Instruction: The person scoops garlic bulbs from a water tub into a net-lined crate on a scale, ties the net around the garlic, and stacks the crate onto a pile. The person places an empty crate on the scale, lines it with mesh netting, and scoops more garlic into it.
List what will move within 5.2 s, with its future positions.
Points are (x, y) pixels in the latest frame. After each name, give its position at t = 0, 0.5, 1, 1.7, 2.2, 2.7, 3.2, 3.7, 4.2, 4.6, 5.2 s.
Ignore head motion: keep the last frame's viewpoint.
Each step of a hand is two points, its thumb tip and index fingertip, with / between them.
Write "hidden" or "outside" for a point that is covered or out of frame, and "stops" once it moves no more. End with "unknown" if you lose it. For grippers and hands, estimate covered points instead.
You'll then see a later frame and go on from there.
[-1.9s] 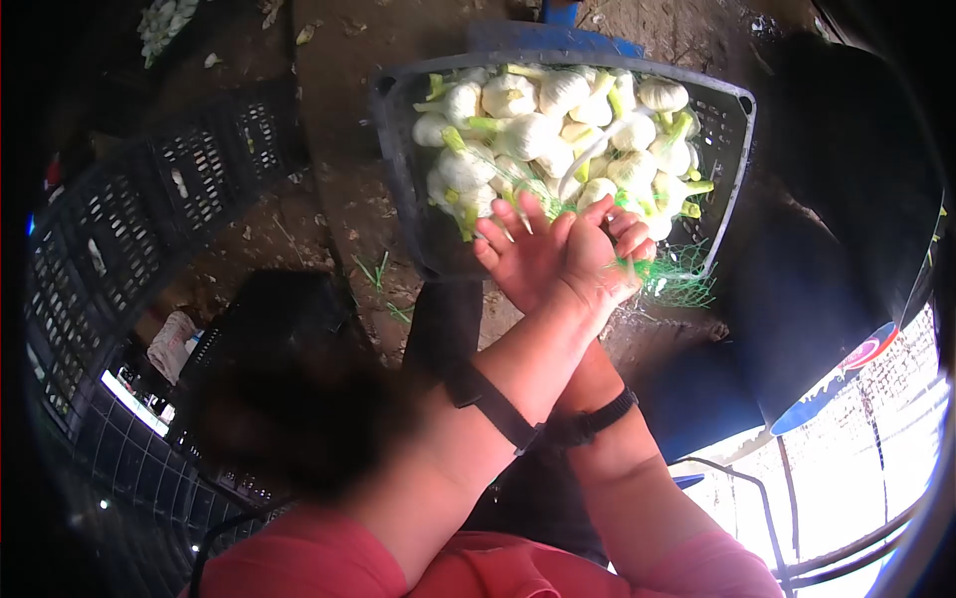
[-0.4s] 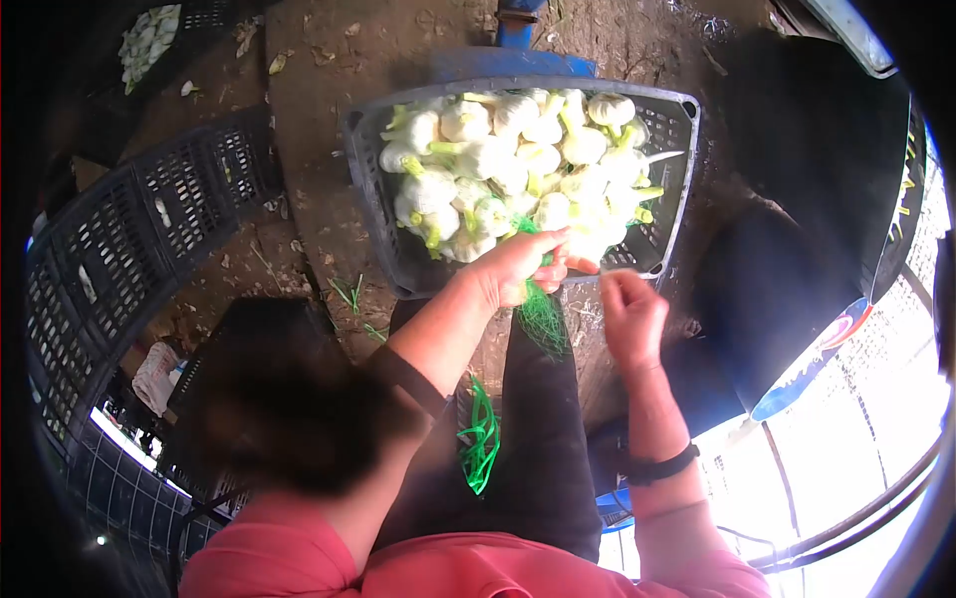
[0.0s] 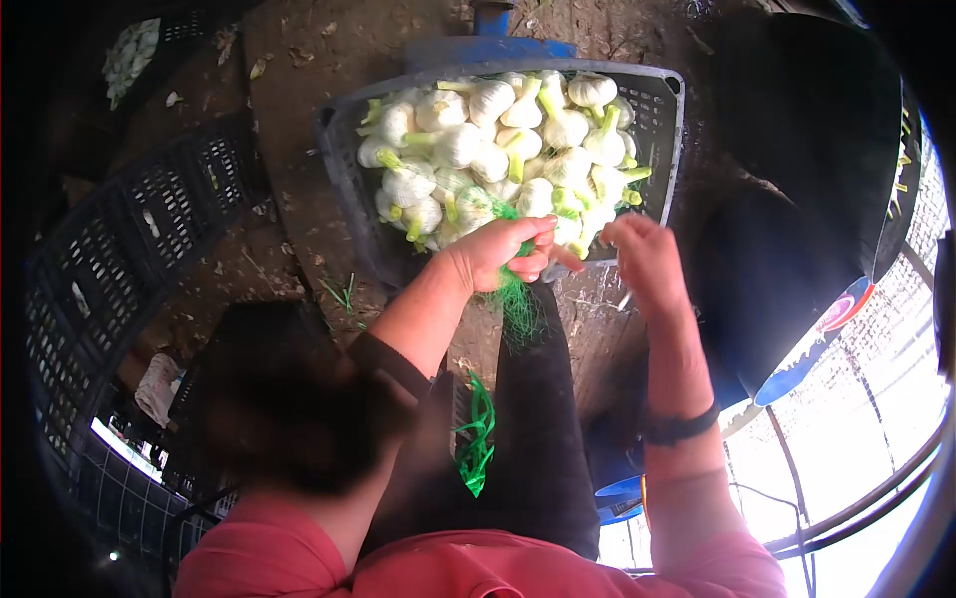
white tie string: (590, 263) (480, 250) (433, 284) (476, 309) (466, 281) (546, 267) (561, 243) (577, 219) (539, 218) (513, 230) (542, 224)
left hand: (552, 218)/(538, 246) (547, 208)/(546, 243) (542, 201)/(544, 218) (543, 222)/(545, 235) (536, 207)/(543, 220) (536, 221)/(540, 244) (530, 210)/(547, 219) (541, 220)/(535, 239) (534, 219)/(532, 235) (534, 219)/(533, 234) (533, 225)/(517, 214)
right hand: (614, 228)/(605, 239) (503, 264)/(489, 265) (496, 228)/(467, 230) (513, 256)/(513, 257) (489, 249)/(472, 231) (554, 218)/(544, 226) (548, 256)/(537, 238) (635, 213)/(613, 205) (557, 236)/(558, 228) (543, 246)/(546, 245) (549, 226)/(564, 212)

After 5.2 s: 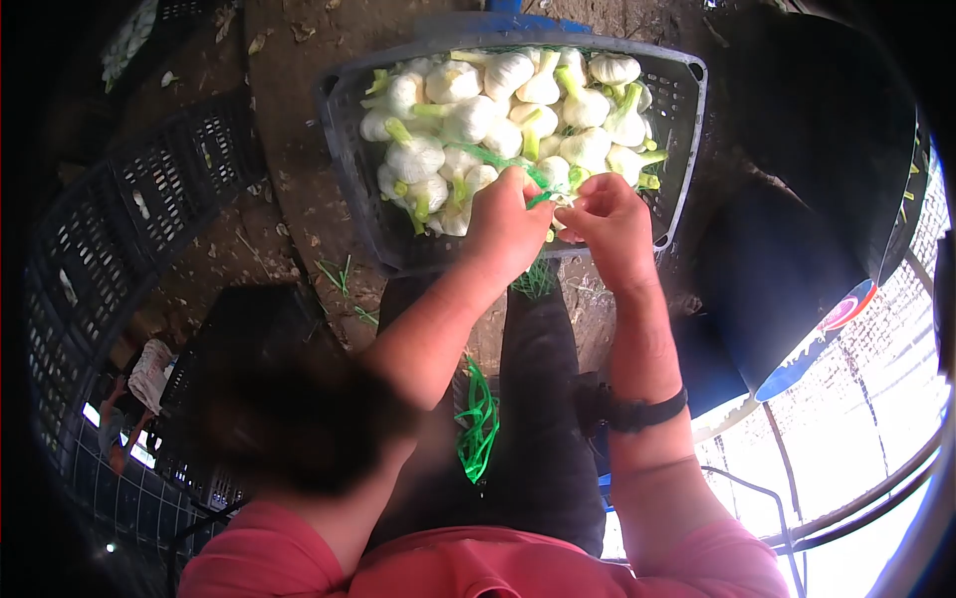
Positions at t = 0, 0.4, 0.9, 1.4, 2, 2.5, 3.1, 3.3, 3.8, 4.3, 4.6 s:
white tie string: (559, 205) (566, 176) (551, 176) (541, 189) (542, 195) (556, 192) (576, 173) (567, 177) (557, 182) (551, 174) (562, 174)
left hand: (549, 205)/(532, 194) (554, 190)/(558, 161) (542, 175)/(542, 172) (492, 188)/(489, 184) (504, 205)/(492, 210) (539, 153)/(541, 188) (564, 187)/(574, 177) (557, 173)/(556, 173) (557, 179)/(557, 171) (552, 170)/(557, 167) (541, 174)/(544, 172)
right hand: (567, 207)/(582, 193) (584, 180)/(591, 172) (568, 189)/(570, 178) (593, 202)/(596, 202) (604, 173)/(599, 192) (588, 173)/(586, 196) (571, 192)/(580, 182) (573, 192)/(578, 180) (574, 202)/(573, 194) (569, 181)/(565, 174) (588, 173)/(589, 171)

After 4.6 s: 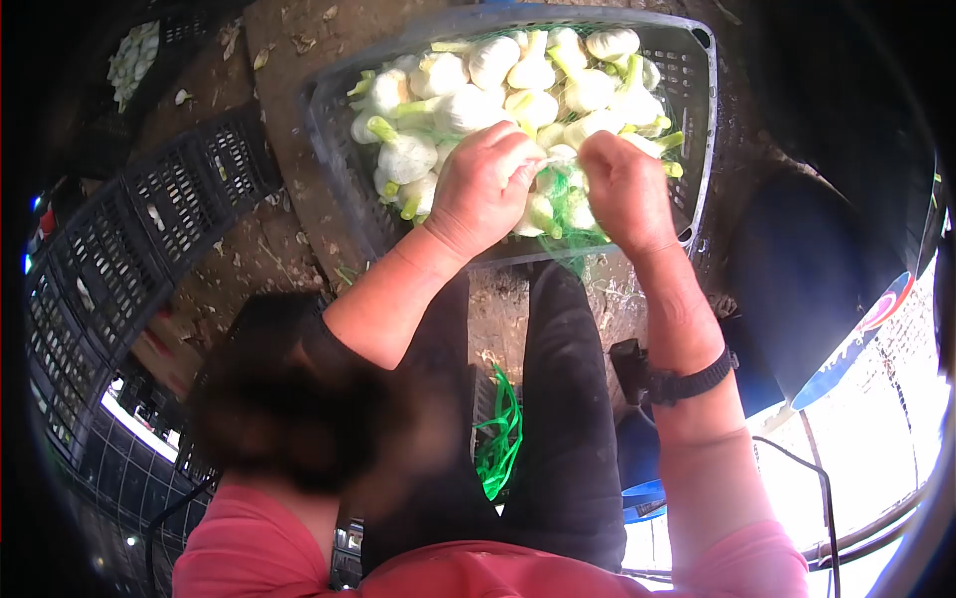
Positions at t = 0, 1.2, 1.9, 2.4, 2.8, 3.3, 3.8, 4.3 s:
black plastic crate: (512, 138) (496, 137) (168, 597) hidden hidden hidden hidden hidden
green net bag of garlic: (511, 126) (505, 129) (198, 574) hidden hidden hidden hidden hidden
white tie string: (556, 161) (560, 182) outside hidden hidden hidden hidden hidden
left hand: (529, 163)/(533, 160) (373, 197)/(371, 194) (162, 542)/(153, 519) unknown
right hand: (586, 159)/(588, 157) (695, 120)/(694, 127) unknown

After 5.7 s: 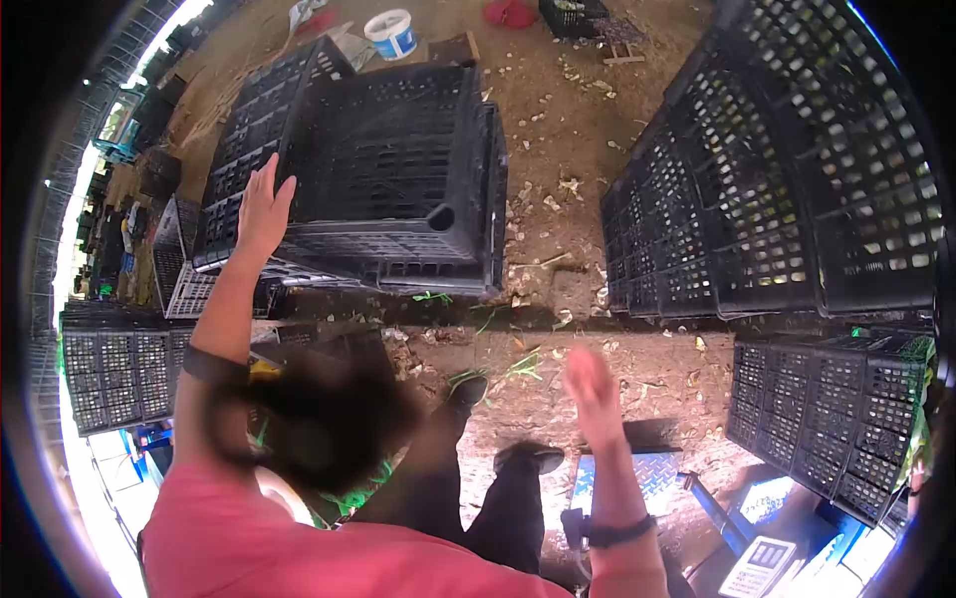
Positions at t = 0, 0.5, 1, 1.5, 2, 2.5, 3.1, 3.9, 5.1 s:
black plastic crate: (373, 164) (375, 158) (580, 380) (612, 514) (635, 536) (639, 510) (637, 523) (636, 512) (636, 512)
left hand: (289, 182)/(273, 159) (271, 174)/(273, 159) (347, 271)/(352, 237) (621, 441)/(618, 431) (676, 487)/(687, 471) (650, 460)/(653, 443) outside/(717, 597) (484, 525)/(485, 515) (170, 457)/(169, 443)
right hand: (562, 370)/(575, 348) (431, 183)/(461, 191) (612, 536)/(614, 524) (609, 561)/(599, 554) (633, 582)/(628, 571) (620, 563)/(620, 561) (617, 559)/(623, 562) (532, 578)/(537, 573) (391, 522)/(391, 517)

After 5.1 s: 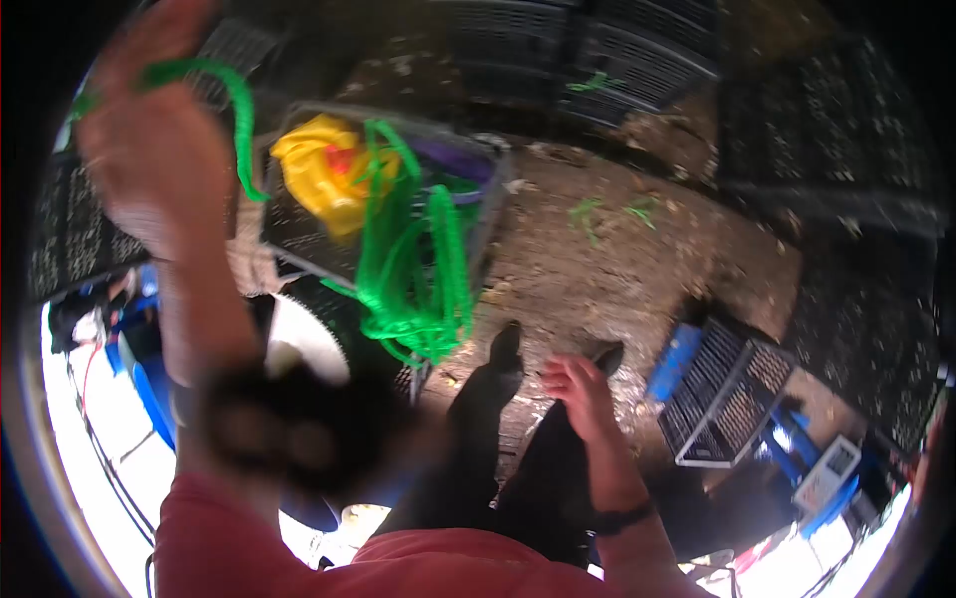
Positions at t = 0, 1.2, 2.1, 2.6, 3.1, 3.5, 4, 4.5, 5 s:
green mesh net: (209, 75) (756, 484) (754, 467) (784, 521) (782, 476) (780, 436) (811, 438) (794, 419) (771, 414)
left hand: (126, 85)/(161, 21) (741, 452)/(739, 442) (766, 456)/(760, 455) (795, 489)/(793, 485) (792, 455)/(788, 454) (782, 420)/(779, 421) (823, 427)/(818, 424) (808, 402)/(800, 397) (821, 340)/(819, 349)
right hand: (573, 361)/(554, 358) (741, 538)/(744, 527) (736, 486)/(739, 485) (784, 533)/(786, 528) (771, 490)/(772, 489) (783, 453)/(783, 450) (811, 438)/(814, 438) (799, 416)/(801, 417) (728, 466)/(730, 467)

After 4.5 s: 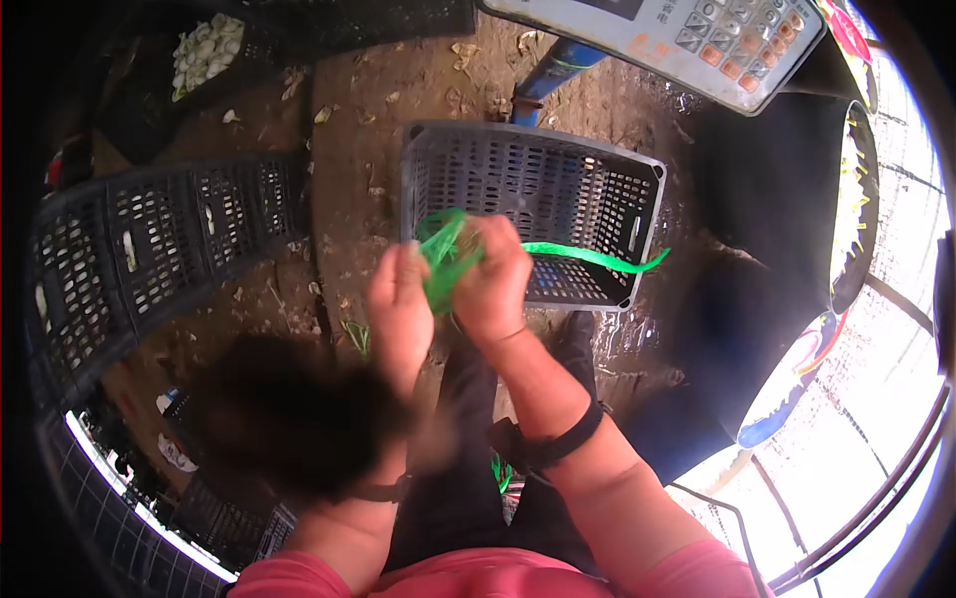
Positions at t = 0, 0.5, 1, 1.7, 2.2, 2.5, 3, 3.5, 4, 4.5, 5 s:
green mesh net: (471, 254) (488, 277) (506, 246) (497, 257) (513, 247) (534, 245) (528, 252) (583, 250) (550, 258) (534, 186) (529, 177)
left hand: (411, 250)/(420, 249) (309, 233)/(317, 256) (416, 265)/(409, 217) (349, 209)/(358, 190) (342, 222)/(354, 225) (427, 236)/(443, 239) (389, 225)/(397, 218) (378, 225)/(415, 230) (410, 243)/(408, 261) (379, 169)/(357, 120) (366, 200)/(367, 170)
right hand: (458, 240)/(462, 219) (642, 248)/(639, 254) (644, 225)/(629, 231) (672, 262)/(653, 263) (696, 243)/(679, 233) (641, 245)/(622, 246) (635, 278)/(611, 290) (696, 256)/(701, 238) (689, 242)/(699, 221) (687, 199)/(704, 177) (678, 201)/(669, 200)

